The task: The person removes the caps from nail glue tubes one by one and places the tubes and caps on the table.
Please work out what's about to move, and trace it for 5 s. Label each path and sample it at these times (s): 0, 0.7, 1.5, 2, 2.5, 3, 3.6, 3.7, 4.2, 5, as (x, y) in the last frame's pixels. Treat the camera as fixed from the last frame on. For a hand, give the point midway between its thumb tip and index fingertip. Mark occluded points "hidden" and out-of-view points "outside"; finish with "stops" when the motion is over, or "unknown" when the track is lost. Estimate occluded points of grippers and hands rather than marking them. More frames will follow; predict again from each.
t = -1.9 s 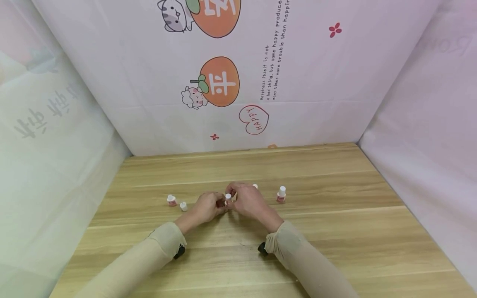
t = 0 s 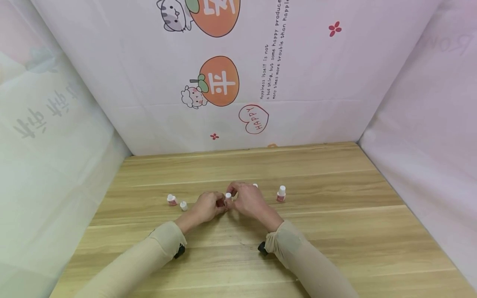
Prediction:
small pink nail glue bottle: (227, 203) (227, 203) (228, 204) (226, 205) (220, 207) (213, 211) (206, 215) (204, 216) (197, 218) (189, 219)
white nail glue cap with brush: (228, 196) (228, 194) (231, 188) (234, 185) (232, 187) (229, 191) (224, 194) (222, 193) (218, 197) (209, 198)
left hand: (232, 207) (231, 208) (232, 208) (231, 208) (224, 212) (217, 216) (209, 221) (208, 221) (201, 223) (193, 223)
right hand: (232, 198) (232, 195) (234, 188) (237, 186) (234, 188) (231, 191) (225, 194) (224, 194) (220, 197) (212, 199)

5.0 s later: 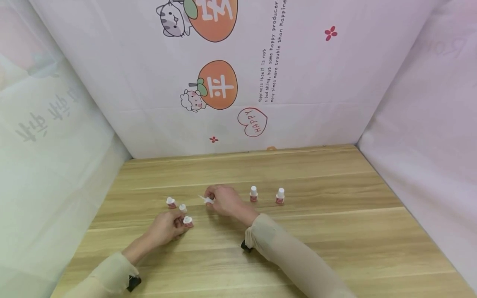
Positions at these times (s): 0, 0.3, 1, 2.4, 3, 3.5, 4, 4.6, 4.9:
small pink nail glue bottle: (188, 222) (185, 221) (177, 219) stops
white nail glue cap with brush: (208, 200) (203, 201) (199, 202) stops
left hand: (192, 226) (190, 226) (183, 220) (177, 232) (182, 236) (192, 236) (202, 227) (217, 220) (220, 218)
right hand: (211, 201) (207, 203) (203, 202) (212, 202) (217, 205) (221, 206) (226, 204) (231, 203) (235, 203)

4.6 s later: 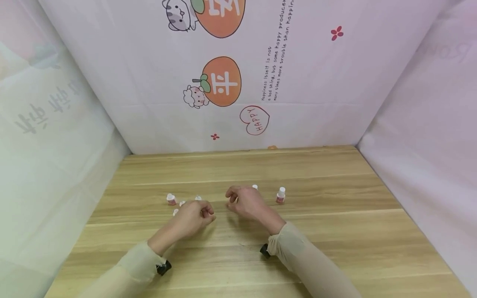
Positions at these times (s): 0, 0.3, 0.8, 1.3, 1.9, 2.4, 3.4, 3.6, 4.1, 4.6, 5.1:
pink nail glue bottle with white cap: (255, 188) (255, 188) (255, 188) (255, 189) (256, 190) (255, 190) (247, 195) (244, 195) (238, 197) stops
left hand: (218, 217) (221, 215) (226, 212) (231, 210) (236, 209) stops
right hand: (232, 201) (236, 201) (243, 200) (250, 195) (257, 190) (257, 189) (249, 193) (246, 195) (241, 196) stops

